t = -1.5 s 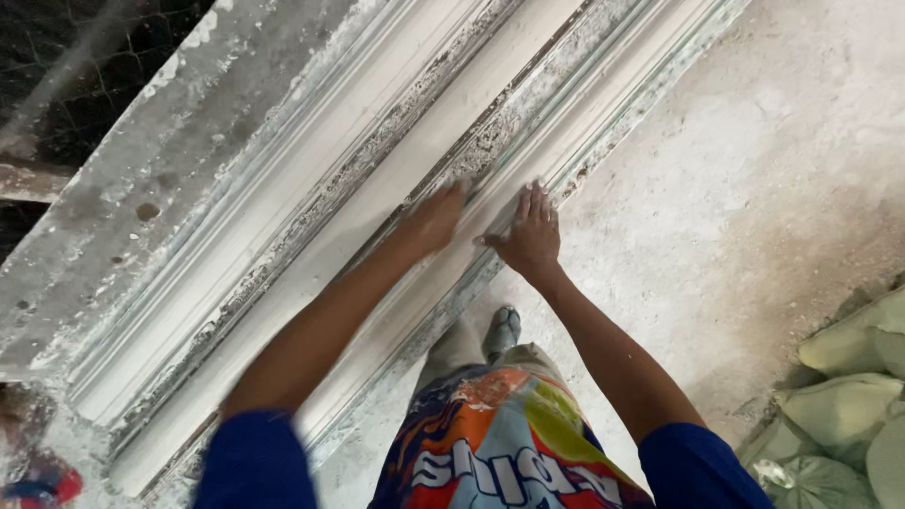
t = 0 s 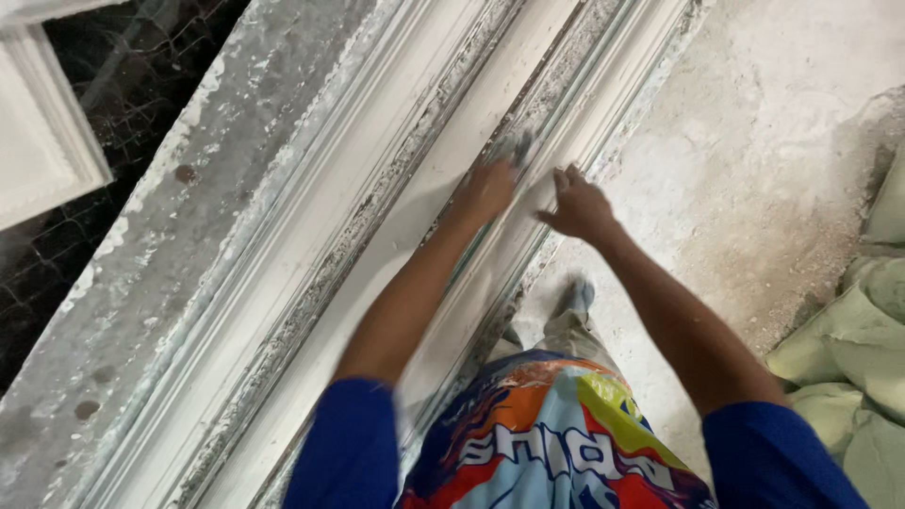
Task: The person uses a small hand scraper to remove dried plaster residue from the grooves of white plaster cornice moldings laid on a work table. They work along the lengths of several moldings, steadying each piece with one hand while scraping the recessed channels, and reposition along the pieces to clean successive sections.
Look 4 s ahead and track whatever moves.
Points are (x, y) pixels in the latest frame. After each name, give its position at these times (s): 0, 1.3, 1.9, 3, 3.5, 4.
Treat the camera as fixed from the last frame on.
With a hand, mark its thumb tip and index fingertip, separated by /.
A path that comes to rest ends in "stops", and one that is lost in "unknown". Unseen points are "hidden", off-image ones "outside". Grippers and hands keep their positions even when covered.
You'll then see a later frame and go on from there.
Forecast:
small metal hand scraper: (518, 153) (462, 275) (504, 198) (528, 130) (573, 55) outside
left hand: (519, 173)/(518, 170) (452, 315)/(453, 286) (492, 241)/(487, 227) (530, 155)/(520, 150) (572, 70)/(572, 77) (633, 36)/(627, 13)
right hand: (528, 218)/(556, 167) (582, 132)/(602, 76) (593, 124)/(632, 57) (591, 125)/(624, 61) (656, 47)/outside (650, 34)/outside

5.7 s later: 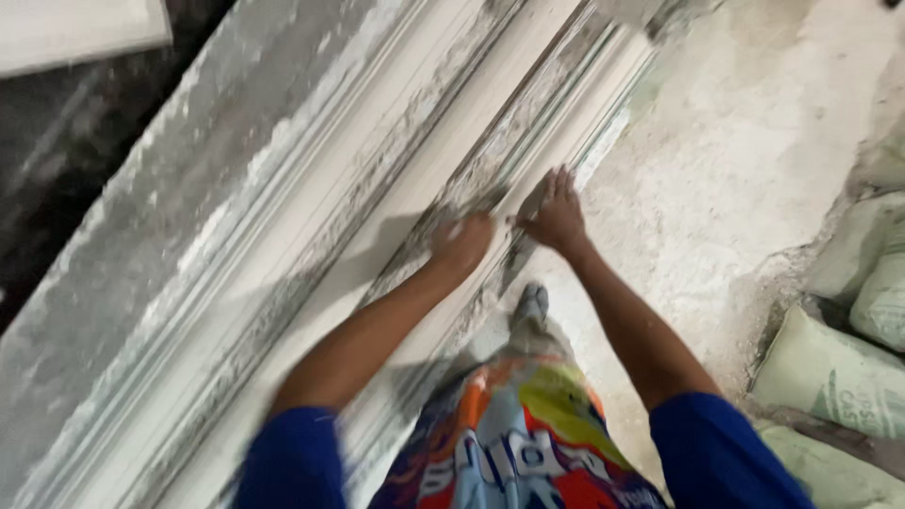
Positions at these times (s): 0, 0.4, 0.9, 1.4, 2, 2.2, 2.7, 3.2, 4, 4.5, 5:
small metal hand scraper: (491, 202) (481, 209) (531, 140) (428, 245) (531, 99) (469, 197) (589, 62) (541, 122) (586, 41) (395, 300) (340, 503)
left hand: (476, 226)/(484, 201) (469, 233)/(477, 210) (522, 165)/(525, 149) (425, 282)/(415, 286) (532, 110)/(528, 113) (454, 239)/(460, 208) (549, 57)/(568, 52) (539, 153)/(540, 134) (592, 55)/(586, 55) (412, 324)/(400, 314) outside/(357, 504)
right hand: (503, 220)/(552, 164) (506, 220)/(557, 162) (502, 222)/(553, 165) (532, 180)/(576, 124) (530, 179)/(575, 117) (525, 185)/(572, 125) (528, 191)/(567, 133) (519, 197)/(552, 144) (533, 194)/(566, 143) (513, 168)/(525, 122) (331, 464)/(347, 450)

